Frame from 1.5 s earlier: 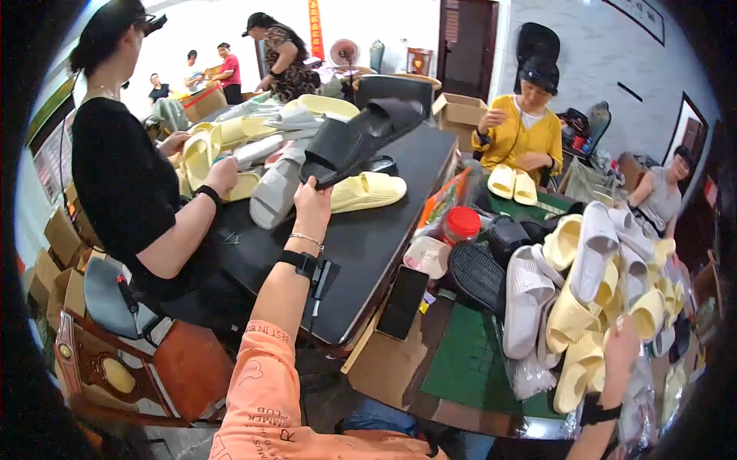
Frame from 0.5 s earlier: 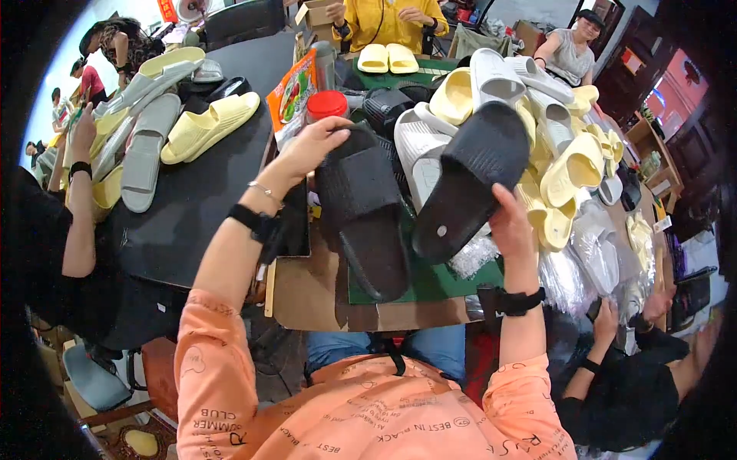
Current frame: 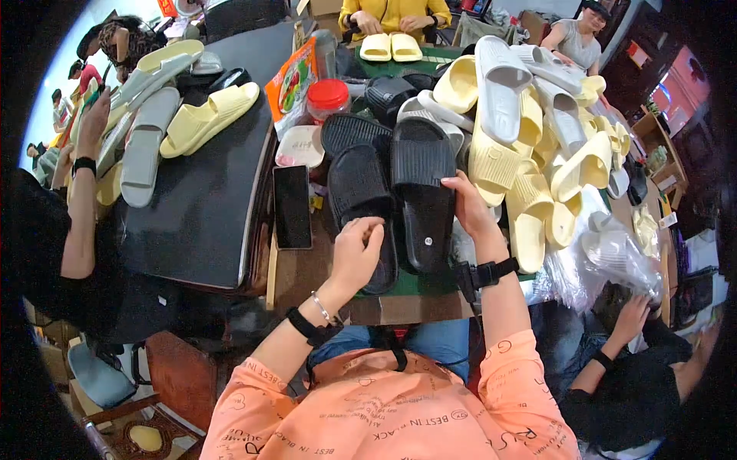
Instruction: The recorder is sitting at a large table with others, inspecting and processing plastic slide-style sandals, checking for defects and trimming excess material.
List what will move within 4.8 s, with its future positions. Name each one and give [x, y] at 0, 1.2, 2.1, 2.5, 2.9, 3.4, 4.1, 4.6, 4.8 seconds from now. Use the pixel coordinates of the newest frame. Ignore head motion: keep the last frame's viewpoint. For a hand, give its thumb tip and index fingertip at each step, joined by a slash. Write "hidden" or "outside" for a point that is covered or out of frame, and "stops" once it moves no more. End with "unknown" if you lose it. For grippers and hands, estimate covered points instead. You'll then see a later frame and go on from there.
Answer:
black slide sandal: [362, 209] [364, 195] stops
thin clear plastic loop fastener: hidden hidden hidden hidden [468, 309] [390, 202] [370, 212] [373, 171] [373, 156]
left hand: [382, 232]/[381, 224] [403, 212]/[377, 186] [404, 213]/[380, 187] [403, 211]/[380, 184] [427, 252]/[424, 228] [392, 210]/[406, 214] [370, 139]/[369, 138] [379, 141]/[377, 143] [371, 128]/[372, 132]
right hand: [447, 179]/[441, 169] [501, 251]/[502, 250] [516, 290]/[512, 294] [492, 391]/[493, 395] [472, 327]/[474, 328] [393, 246]/[386, 242] [371, 225]/[364, 232] [361, 181]/[356, 186] [363, 215]/[358, 223]

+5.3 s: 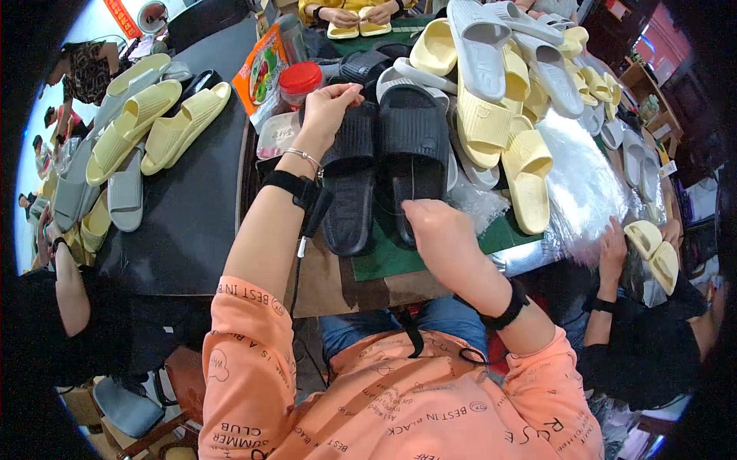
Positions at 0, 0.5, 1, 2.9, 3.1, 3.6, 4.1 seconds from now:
thin clear plastic loop fastener: [412, 184] [410, 97] [395, 99] [374, 109] stops
left hand: [357, 87]/[361, 89] [405, 106]/[408, 111] [390, 100]/[400, 101] [367, 109]/[378, 106] stops
right hand: [420, 225]/[417, 217] [392, 171]/[401, 164] [403, 104]/[407, 83] [382, 111]/[381, 113] stops

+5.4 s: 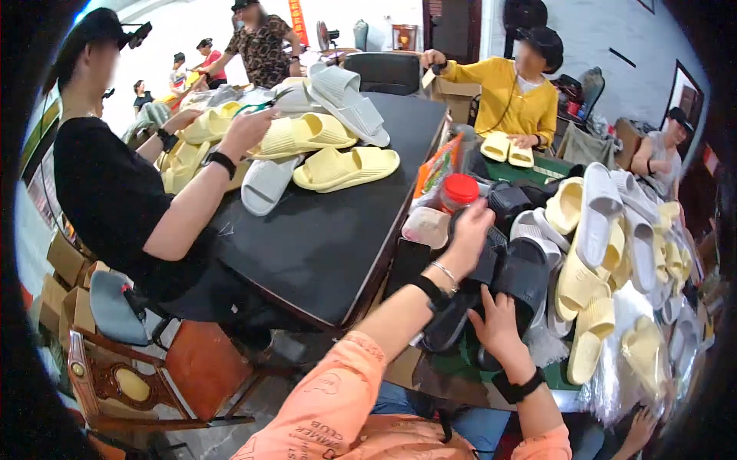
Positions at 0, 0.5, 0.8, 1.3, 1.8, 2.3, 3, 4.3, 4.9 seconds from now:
black slide sandal: [464, 287] [519, 257] [638, 231] [630, 247] [644, 334] stops
black slide sandal: [517, 293] [575, 265] [662, 261] [653, 275] hidden hidden hidden hidden hidden
yellow slide sandal: [330, 170] [323, 169] [330, 171] [326, 177] [498, 283] [477, 294] [483, 288] stops
yellow slide sandal: [368, 164] [354, 161] [364, 164] [364, 154] [574, 288] [617, 298] [521, 301] [528, 299] [528, 299]
left hand: [495, 214]/[491, 202] [318, 174]/[322, 169] [303, 179]/[308, 177] [302, 194]/[307, 185] [443, 287]/[456, 289] [445, 242]/[454, 240] [489, 311]/[485, 286] [497, 298]/[487, 276] [492, 305]/[485, 285]
right hand: [477, 317]/[492, 288] [541, 299]/[563, 276] [644, 255]/[660, 243] [609, 276]/[618, 258] [499, 323]/[514, 293] [602, 324]/[601, 303] [532, 307]/[549, 296] [635, 424]/[630, 424] [606, 407]/[598, 410]

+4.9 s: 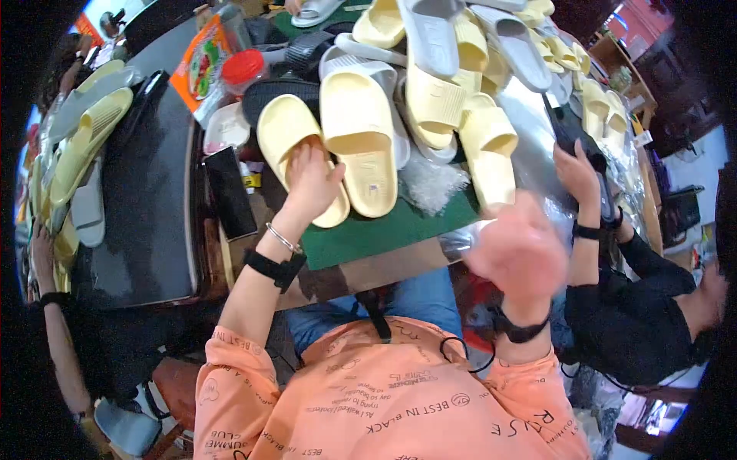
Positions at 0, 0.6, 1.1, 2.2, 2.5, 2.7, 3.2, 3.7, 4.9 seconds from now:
yellow slide sandal: [299, 159] [319, 172] stops
thin clear plastic loop fastener: hidden [296, 145] [303, 132] [345, 86] [350, 86] [354, 88] [323, 82] [309, 89] [314, 101]
left hand: [339, 165]/[320, 149] [286, 107]/[285, 113] [294, 109]/[296, 112] [333, 78]/[337, 83] [339, 79]/[343, 84] [345, 84]/[350, 89] [313, 76]/[319, 77] [295, 88]/[301, 85] [310, 101]/[316, 98]
right hand: [560, 251]/[550, 256] [306, 168]/[296, 152] [310, 174]/[304, 167] [344, 172]/[346, 151] [355, 168]/[357, 159] [351, 153]/[353, 145] [336, 113]/[338, 100] [320, 91]/[317, 88] [323, 100]/[326, 100]

